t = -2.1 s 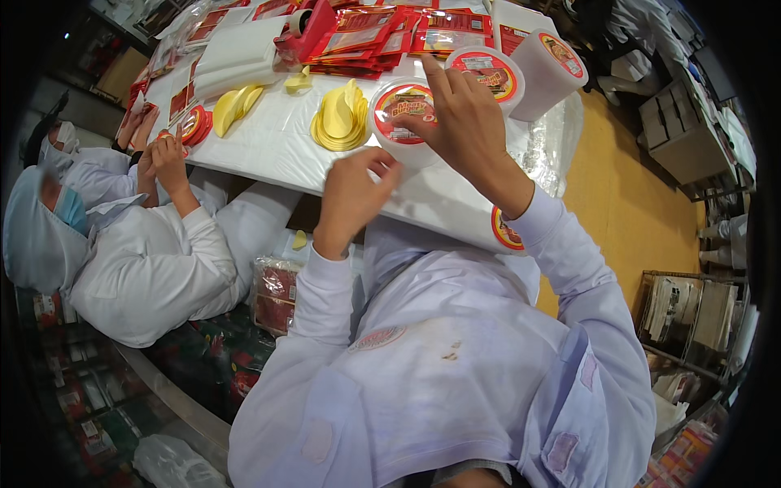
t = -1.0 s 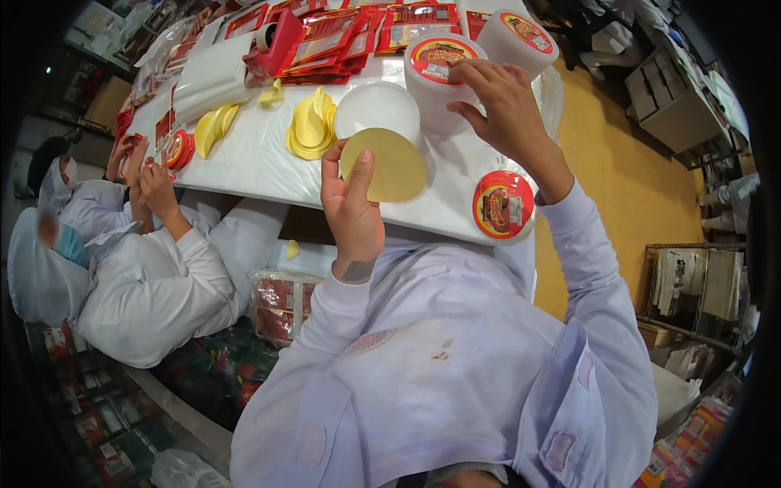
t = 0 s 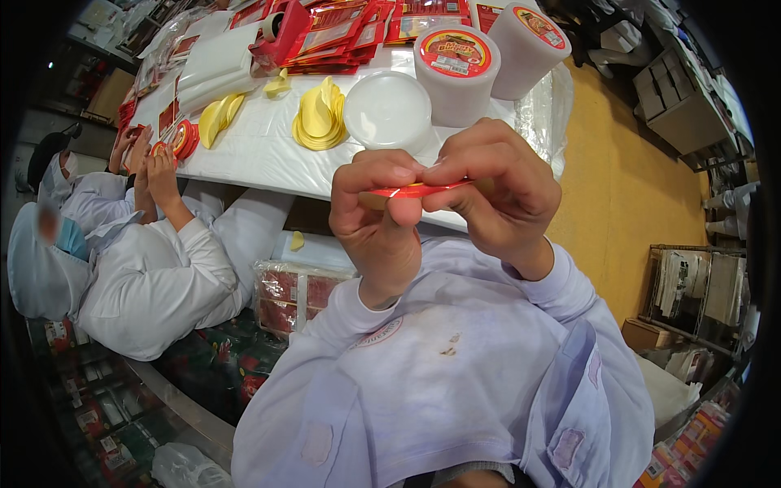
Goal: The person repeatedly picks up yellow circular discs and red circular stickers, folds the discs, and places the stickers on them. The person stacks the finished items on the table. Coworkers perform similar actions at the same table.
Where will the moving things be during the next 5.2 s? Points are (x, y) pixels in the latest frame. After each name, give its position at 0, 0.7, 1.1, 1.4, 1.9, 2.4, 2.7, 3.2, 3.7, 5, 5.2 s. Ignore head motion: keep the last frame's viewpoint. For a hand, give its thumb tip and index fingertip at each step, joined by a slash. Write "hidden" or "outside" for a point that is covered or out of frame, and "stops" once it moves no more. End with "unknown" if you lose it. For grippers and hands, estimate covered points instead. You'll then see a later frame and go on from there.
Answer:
round red sticker: (419, 190) (409, 197) (414, 191) (415, 195) (421, 190) (409, 193) (410, 187) (421, 196) (385, 144) (381, 107) (384, 104)
round red sticker: hidden hidden hidden hidden (281, 116) (281, 116) (281, 116) (281, 116) (281, 116) (268, 116) (228, 119)
yellow backing disc: hidden hidden hidden hidden hidden hidden hidden (432, 213) (354, 129) (312, 109) (312, 109)
left hand: (409, 221)/(388, 171) (407, 224)/(388, 180) (418, 203)/(396, 167) (430, 173)/(414, 153) (445, 183)/(424, 134) (441, 183)/(416, 124) (438, 179)/(417, 124) (415, 166)/(434, 168) (333, 145)/(328, 135) (264, 128)/(260, 126) (231, 136)/(231, 133)
right hand: (423, 197)/(431, 174) (421, 196)/(424, 178) (426, 197)/(435, 175) (457, 175)/(452, 168) (461, 170)/(450, 183) (457, 174)/(450, 178) (448, 167)/(441, 178) (449, 160)/(437, 181) (426, 115)/(424, 99) (411, 134)/(414, 126) (412, 139)/(410, 130)

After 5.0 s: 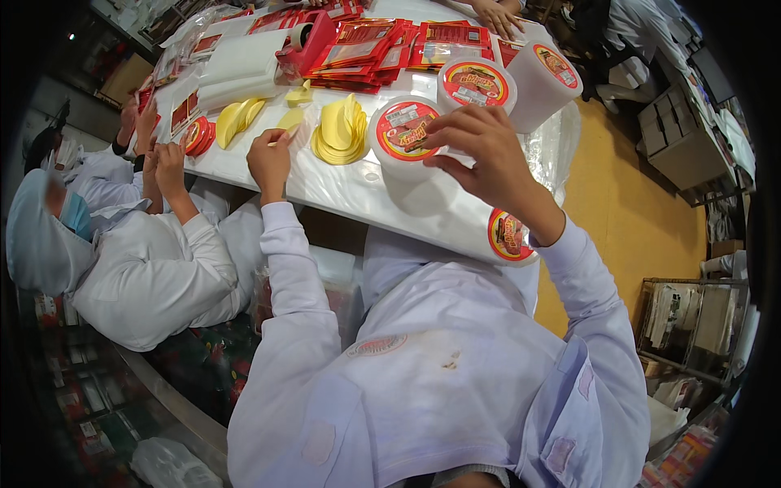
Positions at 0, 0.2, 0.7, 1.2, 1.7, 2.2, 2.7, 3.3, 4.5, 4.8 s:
round red sticker: (408, 129) (410, 127) (478, 82) (475, 81) (475, 81) (475, 81) hidden hidden hidden hidden
white plastic lid: (408, 129) (410, 127) (478, 82) (475, 81) (475, 81) (475, 81) hidden hidden hidden hidden
round red sticker: (289, 123) (251, 120) (312, 116) (448, 93) (406, 132) (406, 130) (477, 83) stops
white plastic lid: hidden hidden (409, 133) (409, 133) (409, 133) (406, 130) (477, 83) stops
round red sticker: (511, 233) (511, 233) (511, 233) (511, 233) (511, 233) (510, 244) (527, 226) (451, 195) (485, 201) (475, 202)
yellow backing disc: hidden hidden hidden (302, 116) (346, 120) (344, 123) (344, 123) hidden hidden hidden
left hand: (284, 134)/(281, 132) (253, 137)/(252, 134) (289, 141)/(296, 129) (273, 134)/(282, 129) (336, 120)/(333, 112) (504, 271)/(514, 251) (499, 233)/(509, 220) (396, 171)/(409, 158) (449, 214)/(433, 190) (462, 212)/(446, 182)
right hand: (432, 159)/(437, 151) (432, 163)/(432, 155) (480, 130)/(482, 107) (489, 98)/(500, 86) (412, 127)/(432, 105) (417, 167)/(423, 158) (485, 122)/(489, 104) (451, 188)/(454, 167) (452, 218)/(460, 200) (475, 206)/(475, 205)

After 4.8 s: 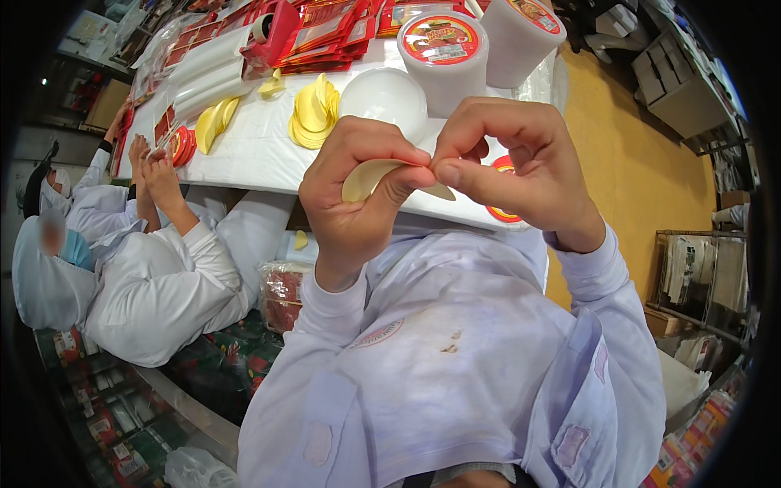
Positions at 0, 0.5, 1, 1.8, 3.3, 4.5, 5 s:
round red sticker: (398, 178) (408, 165) (369, 48) (366, 102) hidden (441, 36) (454, 36)
white plastic lid: (383, 101) (383, 101) (383, 101) (376, 101) (367, 63) (441, 36) (454, 36)
round red sticker: hidden hidden hidden (256, 136) (271, 152) (340, 130) (385, 116)
yellow backing disc: hidden (423, 198) (284, 89) (307, 109) (307, 109) hidden hidden
left hand: (435, 183)/(411, 152) (402, 157)/(402, 153) (270, 101)/(270, 102) (265, 139)/(261, 143) (272, 172)/(275, 169) (327, 152)/(333, 144) (383, 146)/(385, 141)
right hand: (445, 175)/(448, 172) (427, 125)/(407, 151) (405, 51)/(412, 46) (389, 136)/(393, 122) (376, 69)/(379, 56) (460, 91)/(449, 53) (436, 129)/(418, 94)

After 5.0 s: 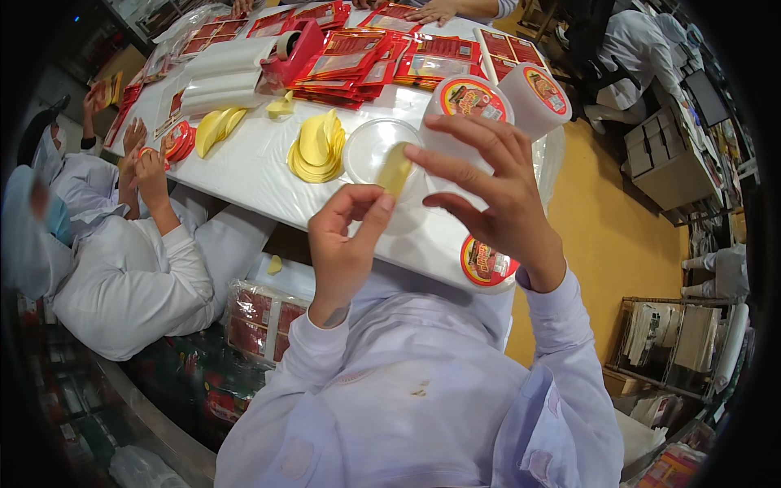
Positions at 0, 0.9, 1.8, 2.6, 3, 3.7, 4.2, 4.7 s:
round red sticker: (394, 173) (389, 151) (471, 100) stops
white plastic lid: (382, 152) (382, 152) (471, 100) (464, 109) stops
round red sticker: (488, 259) (488, 259) (493, 252) (439, 234) (441, 248) (424, 256) (437, 257) (396, 131)
yellow backing disc: hidden hidden hidden hidden hidden hidden (432, 283) (292, 132)
left hand: (384, 199)/(386, 194) (307, 111)/(306, 115) (489, 284)/(492, 269) (424, 214)/(427, 201) (434, 258)/(428, 231) (440, 272)/(438, 250) (422, 247)/(422, 242) (271, 142)/(270, 144)
right hand: (437, 194)/(430, 160) (389, 154)/(414, 123) (471, 145)/(474, 123) (457, 235)/(466, 220) (438, 261)/(450, 235) (452, 267)/(453, 264) (450, 233)/(431, 239) (422, 134)/(429, 136)

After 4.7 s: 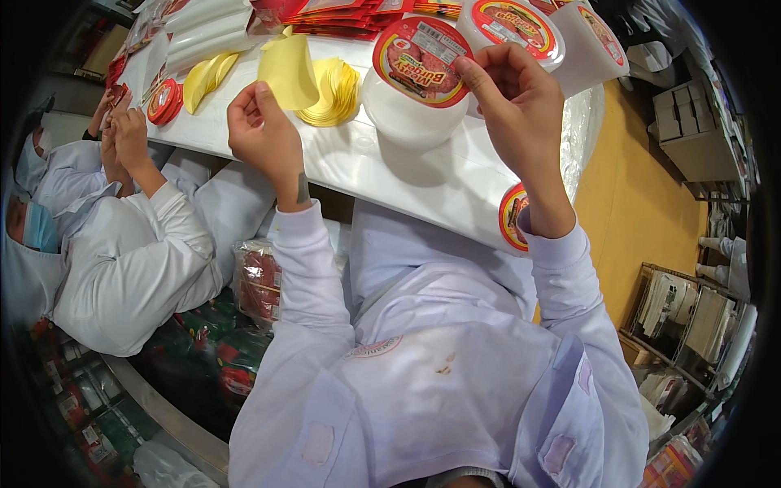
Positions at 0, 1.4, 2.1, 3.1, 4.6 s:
round red sticker: (423, 62) (459, 19) (508, 22) (508, 22) hidden
white plastic lid: (412, 98) (460, 19) (508, 22) (508, 22) hidden
round red sticker: hidden (238, 97) (424, 194) (416, 96) (515, 28)
round red sticker: (517, 217) (517, 217) (517, 217) (517, 217) (448, 180)
yellow backing disc: (288, 72) (324, 92) hidden hidden hidden
left hand: (263, 86)/(262, 90) (245, 104)/(245, 105) (403, 163)/(420, 158) (351, 107)/(341, 110) (408, 159)/(421, 138)
right hand: (461, 66)/(469, 69) (491, 88)/(501, 79) (447, 181)/(440, 150) (437, 85)/(453, 80) (463, 171)/(469, 153)

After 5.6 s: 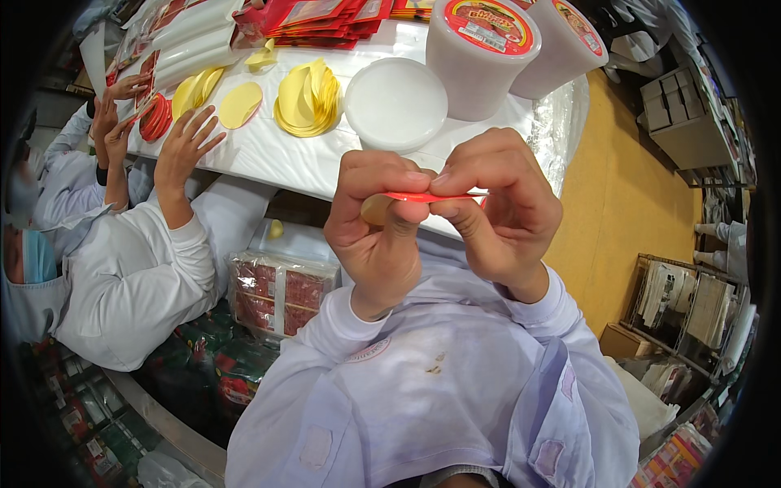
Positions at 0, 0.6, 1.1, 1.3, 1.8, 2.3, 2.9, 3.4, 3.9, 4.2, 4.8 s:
round red sticker: (423, 200) (409, 202) (408, 208) (408, 207) (417, 206) (373, 191) (397, 101) (394, 98) (488, 16) stops
white plastic lid: (395, 104) (395, 104) (395, 104) (395, 104) (395, 104) (395, 104) (395, 104) (395, 99) (488, 16) stops
round red sticker: (240, 105) (240, 105) (240, 105) (240, 105) (240, 105) (240, 105) (240, 105) (239, 104) (298, 116) (414, 183) (394, 96)
yellow backing disc: hidden hidden hidden hidden (428, 220) (329, 155) (299, 90) (298, 91) hidden hidden hidden
left hand: (424, 214)/(406, 175) (438, 199)/(422, 184) (441, 200)/(429, 187) (440, 198)/(428, 186) (428, 190)/(438, 190) (353, 156)/(343, 144) (298, 97)/(302, 85) (250, 109)/(246, 110) (270, 116)/(287, 106) (382, 148)/(410, 143) (314, 76)/(309, 76)
right hand: (425, 203)/(438, 185) (459, 202)/(454, 201) (455, 201)/(451, 203) (453, 199)/(452, 203) (448, 178)/(438, 197) (416, 152)/(418, 130) (415, 101)/(444, 94) (407, 141)/(418, 130) (491, 63)/(497, 35) (432, 179)/(419, 145) (418, 86)/(438, 79)

